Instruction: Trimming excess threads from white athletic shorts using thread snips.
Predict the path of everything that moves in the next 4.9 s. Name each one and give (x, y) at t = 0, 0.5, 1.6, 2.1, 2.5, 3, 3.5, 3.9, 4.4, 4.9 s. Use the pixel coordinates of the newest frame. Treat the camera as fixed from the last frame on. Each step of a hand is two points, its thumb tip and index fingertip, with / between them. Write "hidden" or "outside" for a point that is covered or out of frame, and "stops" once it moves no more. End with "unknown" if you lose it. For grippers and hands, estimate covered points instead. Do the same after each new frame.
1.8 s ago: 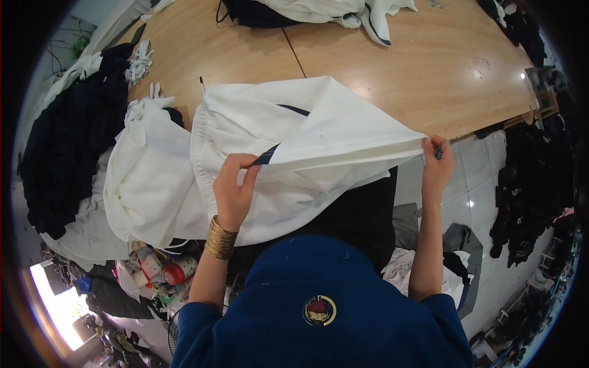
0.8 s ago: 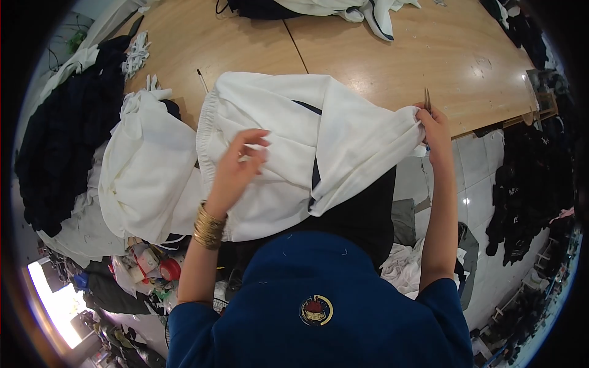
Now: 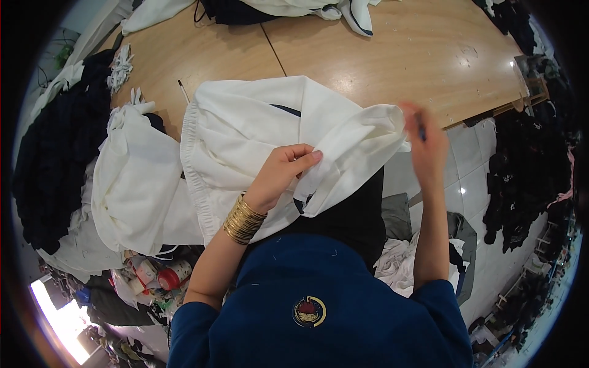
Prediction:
white shorts with navy trim: (271, 143) (271, 144) (257, 161) (274, 174) (241, 153) (234, 150) (252, 158) (252, 162) (256, 163) (253, 159)
blue-handled thread snips: (421, 127) (355, 164) (418, 158) (406, 155) (404, 163) (375, 163) (395, 140) (423, 161) (390, 160) (346, 165)
left hand: (319, 154)/(322, 162) (326, 153)/(328, 164) (159, 113)/(151, 105) (291, 144)/(294, 106) (303, 157)/(296, 105) (311, 160)/(307, 145) (163, 121)/(172, 124) (148, 150)/(146, 140) (182, 167)/(179, 152) (187, 174)/(176, 158)
right hand: (395, 124)/(398, 109) (349, 172)/(361, 158) (402, 150)/(406, 148) (386, 150)/(389, 147) (378, 162)/(381, 155) (341, 172)/(347, 157) (368, 157)/(371, 152) (386, 140)/(383, 131) (380, 156)/(377, 150) (332, 162)/(329, 149)

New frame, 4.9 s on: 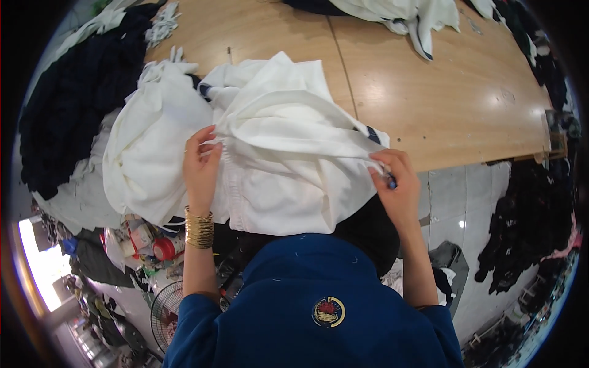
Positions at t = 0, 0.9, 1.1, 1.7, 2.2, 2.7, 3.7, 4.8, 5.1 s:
white shorts with navy trim: (285, 147) (315, 159) (350, 146) (385, 163) (421, 77) (417, 89) (421, 175) (385, 65) (343, 72)
blue-handled thread snips: (388, 178) (404, 142) (484, 134) hidden hidden hidden (549, 200) (569, 130) hidden
left hand: (219, 146)/(212, 127) (293, 128)/(292, 93) (317, 102)/(313, 82) (328, 78)/(338, 45) outside outside (302, 35)/(319, 47) unknown
right hand: (375, 171)/(376, 157) (365, 173)/(354, 128) (432, 152)/(443, 85) (558, 178)/(564, 149) unknown

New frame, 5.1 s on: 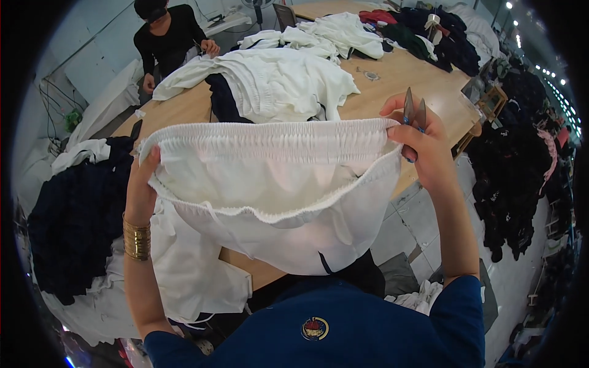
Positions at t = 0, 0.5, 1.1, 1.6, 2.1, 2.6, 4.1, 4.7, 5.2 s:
white shorts with navy trim: (276, 193) (290, 230) (299, 236) (300, 234) (306, 223) (299, 222) (294, 221) (303, 219) (304, 219)
blue-handled thread snips: (414, 120) (341, 182) (347, 221) (357, 211) (386, 171) (344, 201) (353, 203) (348, 233) (345, 233)
left hand: (154, 146)/(169, 142) (281, 196)/(280, 180) (312, 214)/(312, 216) (311, 219)/(314, 216) (299, 219)/(301, 208) (306, 244)/(311, 241) (312, 237)/(312, 221) (312, 240)/(317, 223) (314, 239)/(319, 224)
right hand: (393, 130)/(385, 111) (330, 188)/(321, 176) (330, 219)/(330, 208) (342, 204)/(344, 200) (363, 180)/(364, 179) (337, 208)/(333, 192) (334, 218)/(334, 212) (340, 246)/(348, 223) (338, 243)/(346, 224)

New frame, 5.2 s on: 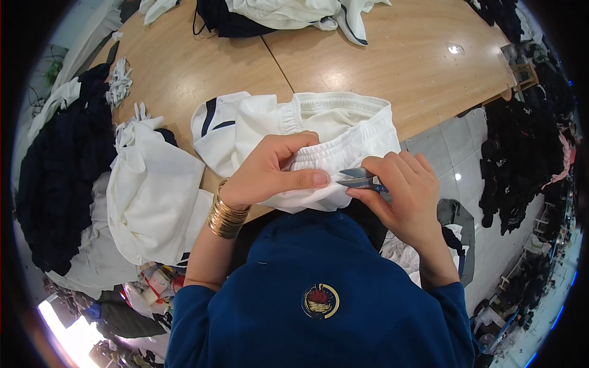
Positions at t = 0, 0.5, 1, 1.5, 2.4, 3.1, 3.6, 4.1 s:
white shorts with navy trim: (308, 152) (308, 151) (308, 152) (330, 159) (472, 304) hidden hidden hidden
white shorts with navy trim: (299, 11) (299, 11) (299, 11) (299, 11) (299, 11) (299, 11) outside (242, 106)
blue-handled thread snips: (364, 180) (365, 182) (360, 181) (406, 201) hidden hidden outside (334, 166)
left hand: (320, 183)/(328, 159) (321, 181)/(331, 154) (324, 180)/(334, 155) (322, 205)/(333, 180) (305, 116)/(311, 98) (273, 114)/(264, 98) (277, 111)/(268, 94) (233, 137)/(256, 126)
right hand: (352, 193)/(368, 169) (353, 195)/(367, 174) (351, 191)/(364, 173) (394, 222)/(400, 201) (506, 301)/(505, 306) (419, 28)/(416, 23) outside (334, 172)/(317, 159)

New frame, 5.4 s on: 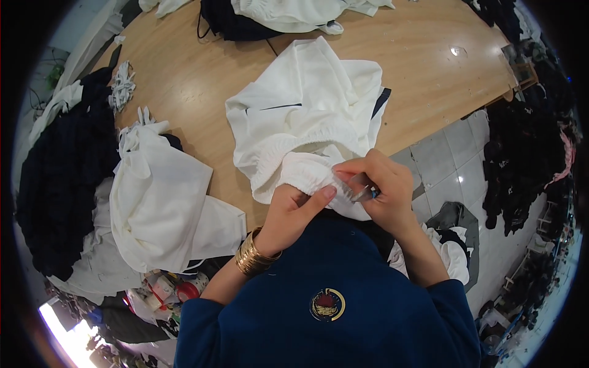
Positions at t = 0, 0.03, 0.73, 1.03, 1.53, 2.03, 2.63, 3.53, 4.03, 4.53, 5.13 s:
white shorts with navy trim: (308, 124) (308, 124) (315, 124) (317, 124) (318, 126) (319, 125) (318, 123) stops
blue-handled thread snips: (365, 191) (366, 189) (401, 184) (388, 180) (401, 173) (408, 203) (408, 186) (396, 200) (393, 194) (381, 192) (385, 190)
left hand: (328, 190)/(336, 178) (330, 191)/(338, 179) (335, 182)/(340, 170) (336, 179)/(349, 172) (327, 177)/(345, 173) (340, 186)/(348, 175) (348, 187)/(351, 187) (336, 174)/(346, 161) (349, 179)/(342, 152) (350, 181)/(341, 153) (343, 176)/(337, 147)
right hand: (351, 176)/(345, 168) (355, 173)/(350, 166) (374, 192)/(388, 154) (369, 184)/(385, 158) (373, 178)/(381, 171) (382, 190)/(387, 172) (384, 180)/(388, 167) (368, 190)/(372, 177) (372, 199)/(388, 181) (367, 198)/(383, 190) (372, 193)/(387, 187)

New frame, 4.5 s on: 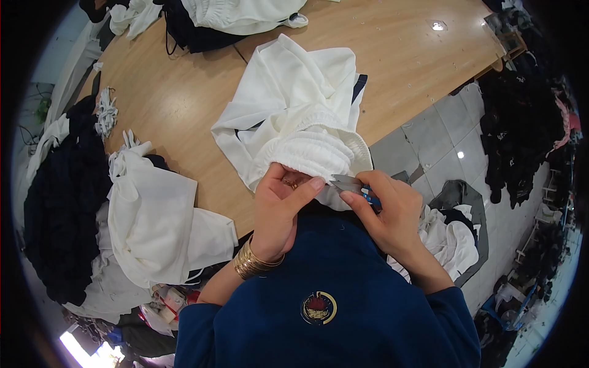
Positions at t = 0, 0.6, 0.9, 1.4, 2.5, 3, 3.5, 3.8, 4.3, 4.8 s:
white shorts with navy trim: (293, 118) (292, 118) (292, 119) (291, 118) (305, 144) (304, 143) (305, 145) (301, 158) (301, 158) (310, 149)
blue-handled thread snips: (357, 188) (361, 185) (359, 184) (359, 185) (405, 150) (407, 144) (392, 180) (375, 191) (398, 151) (432, 134)
left hand: (320, 181)/(309, 153) (312, 177)/(306, 146) (314, 178)/(306, 147) (316, 183)/(307, 148) (298, 166)/(310, 170) (294, 162)/(308, 163) (312, 205)/(311, 201) (290, 207)/(295, 199) (283, 194)/(290, 181) (229, 175)/(244, 170)
right hand: (342, 195)/(360, 185) (347, 190)/(363, 181) (345, 189)/(362, 180) (346, 188)/(362, 180) (377, 162)/(379, 169) (379, 154)/(381, 163) (372, 185)/(375, 185) (363, 197)/(362, 186) (378, 158)/(381, 161) (404, 137)/(408, 143)

